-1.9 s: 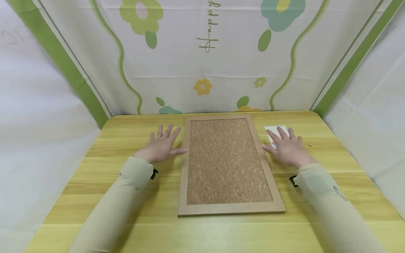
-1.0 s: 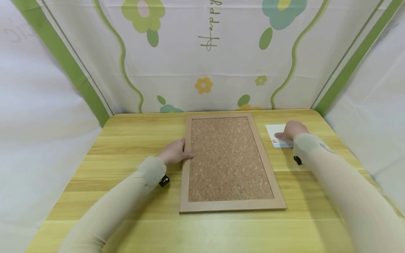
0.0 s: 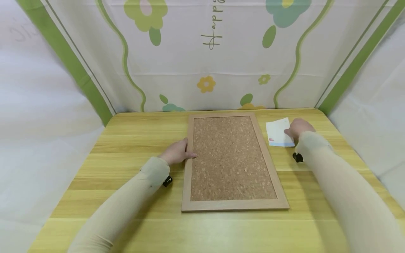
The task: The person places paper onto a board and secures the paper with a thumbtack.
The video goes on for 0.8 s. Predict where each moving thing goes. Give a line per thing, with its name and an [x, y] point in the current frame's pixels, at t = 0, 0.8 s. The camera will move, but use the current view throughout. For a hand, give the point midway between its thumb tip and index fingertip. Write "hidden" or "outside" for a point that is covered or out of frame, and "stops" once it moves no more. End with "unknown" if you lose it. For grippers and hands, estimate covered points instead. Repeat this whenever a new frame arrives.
white note paper with blue stripe: [280, 133] [272, 124]
left hand: [192, 146] [191, 137]
right hand: [291, 135] [282, 125]

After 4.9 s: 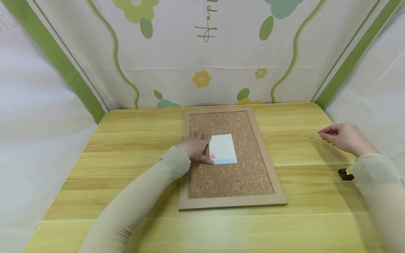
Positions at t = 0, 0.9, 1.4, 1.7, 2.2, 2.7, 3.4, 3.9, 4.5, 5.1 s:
small metal thumbtack: [311, 137] [311, 137] [306, 134] [303, 131] [283, 128] [260, 132] [237, 138] [231, 138] [222, 141] [222, 143]
right hand: [322, 134] [315, 137] [313, 135] [306, 132] [287, 128] [262, 130] [239, 140] [233, 141] [225, 143] [224, 144]

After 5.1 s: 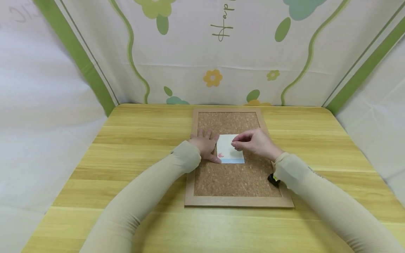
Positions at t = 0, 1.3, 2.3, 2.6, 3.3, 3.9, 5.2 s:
small metal thumbtack: [232, 143] [231, 129] hidden hidden hidden hidden hidden
right hand: [233, 144] [233, 129] [227, 137] stops

